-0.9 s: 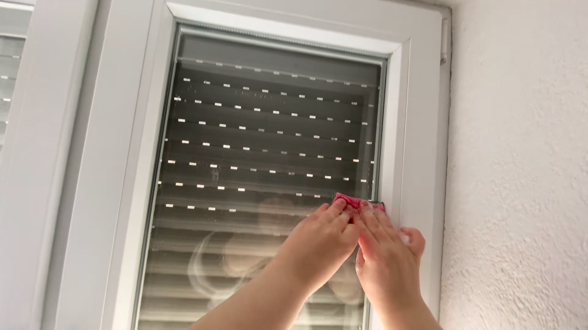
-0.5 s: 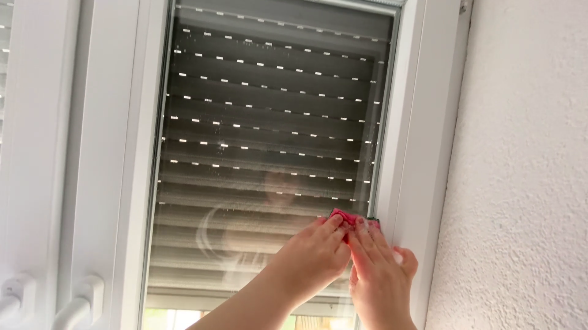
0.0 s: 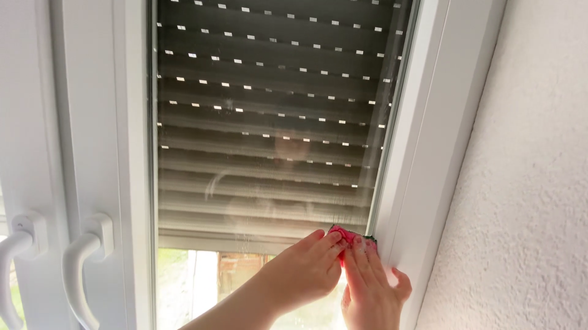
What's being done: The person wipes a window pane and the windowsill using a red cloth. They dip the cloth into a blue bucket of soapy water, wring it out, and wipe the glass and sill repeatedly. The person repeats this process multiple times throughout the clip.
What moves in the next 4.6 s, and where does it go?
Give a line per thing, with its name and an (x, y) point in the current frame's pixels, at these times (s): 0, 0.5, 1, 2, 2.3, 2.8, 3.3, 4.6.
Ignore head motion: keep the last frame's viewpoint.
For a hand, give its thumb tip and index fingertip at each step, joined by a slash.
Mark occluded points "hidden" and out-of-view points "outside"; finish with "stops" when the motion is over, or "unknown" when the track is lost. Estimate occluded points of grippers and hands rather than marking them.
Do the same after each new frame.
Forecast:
red cloth: (352, 240) (343, 286) (296, 279) outside outside outside (291, 324) outside
left hand: (328, 265)/(338, 254) (324, 303)/(330, 298) (270, 291)/(285, 288) outside outside outside outside outside
right hand: (358, 271)/(348, 249) (346, 329)/(339, 295) outside/(289, 288) outside outside outside outside outside

